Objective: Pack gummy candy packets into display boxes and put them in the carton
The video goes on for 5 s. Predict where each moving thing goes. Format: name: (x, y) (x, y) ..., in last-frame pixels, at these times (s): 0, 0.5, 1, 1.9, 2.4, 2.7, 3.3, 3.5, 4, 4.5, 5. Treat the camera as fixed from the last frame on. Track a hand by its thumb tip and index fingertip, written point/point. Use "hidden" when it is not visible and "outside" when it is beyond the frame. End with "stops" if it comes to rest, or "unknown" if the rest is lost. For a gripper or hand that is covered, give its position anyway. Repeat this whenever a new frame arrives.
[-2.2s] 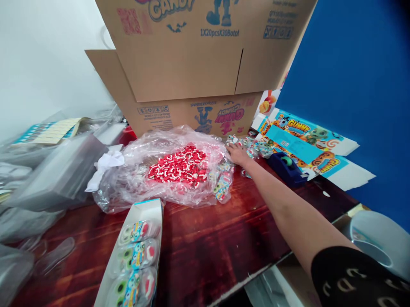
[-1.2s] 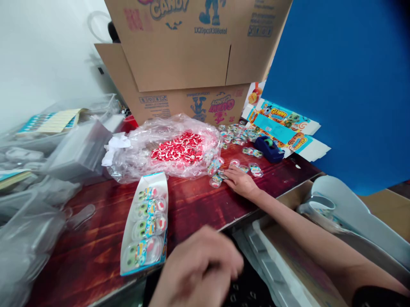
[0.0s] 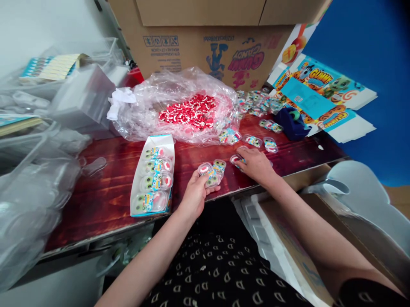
gummy candy packet: (209, 174) (210, 173) (209, 173) (211, 173) (219, 181) (220, 181) (203, 195) (201, 172) (165, 139) (160, 147) (159, 148)
gummy candy packet: (238, 161) (241, 158) (213, 175) (209, 170) (219, 178) (221, 178) (203, 192) (200, 168) (165, 136) (160, 146) (159, 146)
left hand: (210, 174)/(209, 168) (210, 177)/(209, 167) (213, 175)/(212, 165) (216, 176)/(214, 165) (222, 187)/(214, 169) (220, 184)/(216, 172) (205, 198)/(203, 178) (161, 169)/(168, 158) (173, 171)/(167, 158) stops
right hand: (235, 161)/(237, 154) (240, 161)/(236, 157) (218, 171)/(209, 164) (216, 173)/(215, 165) (219, 171)/(214, 163) (227, 174)/(223, 163) (208, 196)/(199, 194) (198, 169)/(195, 164) (164, 135)/(161, 131) (160, 143)/(158, 141) (159, 145)/(163, 147)

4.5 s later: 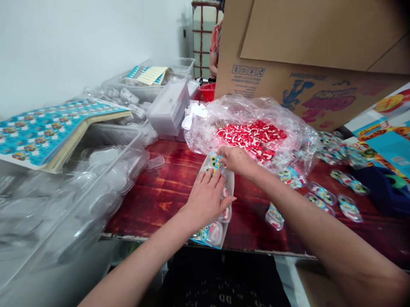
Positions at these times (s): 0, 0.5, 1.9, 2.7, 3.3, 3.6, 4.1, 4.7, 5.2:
gummy candy packet: (275, 217) (275, 217) (275, 217) (289, 220) (316, 198) (286, 174) (218, 160) stops
gummy candy packet: (320, 205) (320, 205) (320, 205) (320, 205) (323, 197) (289, 176) (218, 162) (218, 164) (221, 163)
right hand: (221, 159)/(218, 155) (219, 161)/(220, 162) (218, 165)/(218, 166) (293, 227)/(283, 206) (317, 207)/(317, 196) (285, 185)/(279, 170) (219, 165)/(218, 160) (219, 169)/(218, 168) (273, 197)/(257, 191)

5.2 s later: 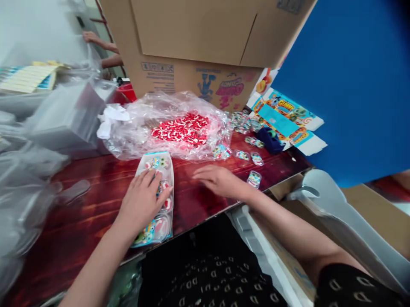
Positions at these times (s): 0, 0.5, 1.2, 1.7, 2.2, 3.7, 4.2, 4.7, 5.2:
blue and white candy display box: (154, 200) (154, 200) (154, 200) (154, 200) (154, 200) (154, 200) (154, 200) (163, 196) (170, 193)
gummy candy packet: (254, 180) (250, 177) (256, 156) (178, 157) (151, 164) (140, 148) (152, 163) (148, 165) (148, 165)
gummy candy packet: (257, 159) (257, 159) (256, 155) (179, 158) (153, 166) (140, 168) hidden hidden hidden
left hand: (170, 188)/(163, 177) (166, 188)/(164, 185) (169, 187)/(166, 179) (170, 190)/(160, 177) (171, 191)/(160, 177) (121, 162)/(122, 156) (132, 174)/(142, 166) unknown
right hand: (203, 176)/(192, 177) (256, 177)/(249, 175) (255, 159)/(260, 156) (176, 163)/(170, 153) (158, 169)/(151, 160) (143, 151)/(142, 146) (156, 156)/(153, 161) (165, 157)/(166, 147) (163, 169)/(164, 155)

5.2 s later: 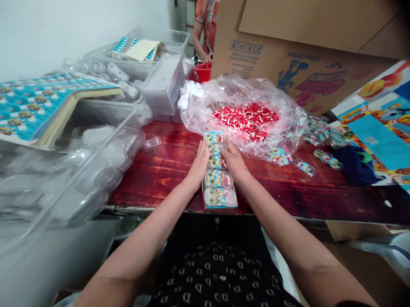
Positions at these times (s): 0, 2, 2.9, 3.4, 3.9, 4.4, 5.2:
right hand: (221, 147)/(223, 135) (218, 164)/(210, 161) (226, 159)/(219, 153) (210, 150)/(202, 141) (207, 151)/(201, 144) (208, 152)/(203, 146) (203, 151)/(200, 144)

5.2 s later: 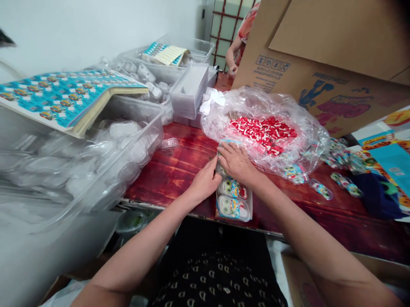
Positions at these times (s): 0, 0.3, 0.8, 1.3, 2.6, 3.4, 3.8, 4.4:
left hand: (218, 174)/(219, 155) (218, 176)/(218, 154) (224, 165)/(221, 150) (226, 171)/(225, 158) (224, 169)/(222, 154) (195, 146)/(197, 140) stops
right hand: (220, 157)/(217, 149) (220, 158)/(217, 149) (255, 161)/(248, 151) (244, 173)/(239, 165) (228, 160)/(224, 150) (186, 98)/(183, 100) (184, 95)/(185, 100) (187, 97)/(188, 99)

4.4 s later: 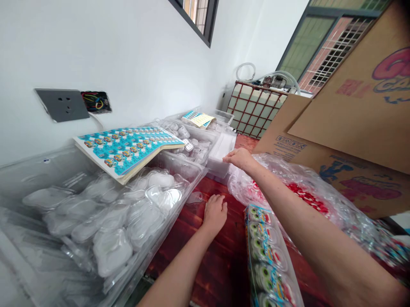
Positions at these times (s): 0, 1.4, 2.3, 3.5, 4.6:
clear plastic box lid: (222, 148) (243, 140) hidden outside outside
left hand: (224, 203)/(225, 197) (224, 200)/(225, 194) outside unknown
right hand: (224, 160)/(224, 160) (254, 130)/(250, 132) unknown

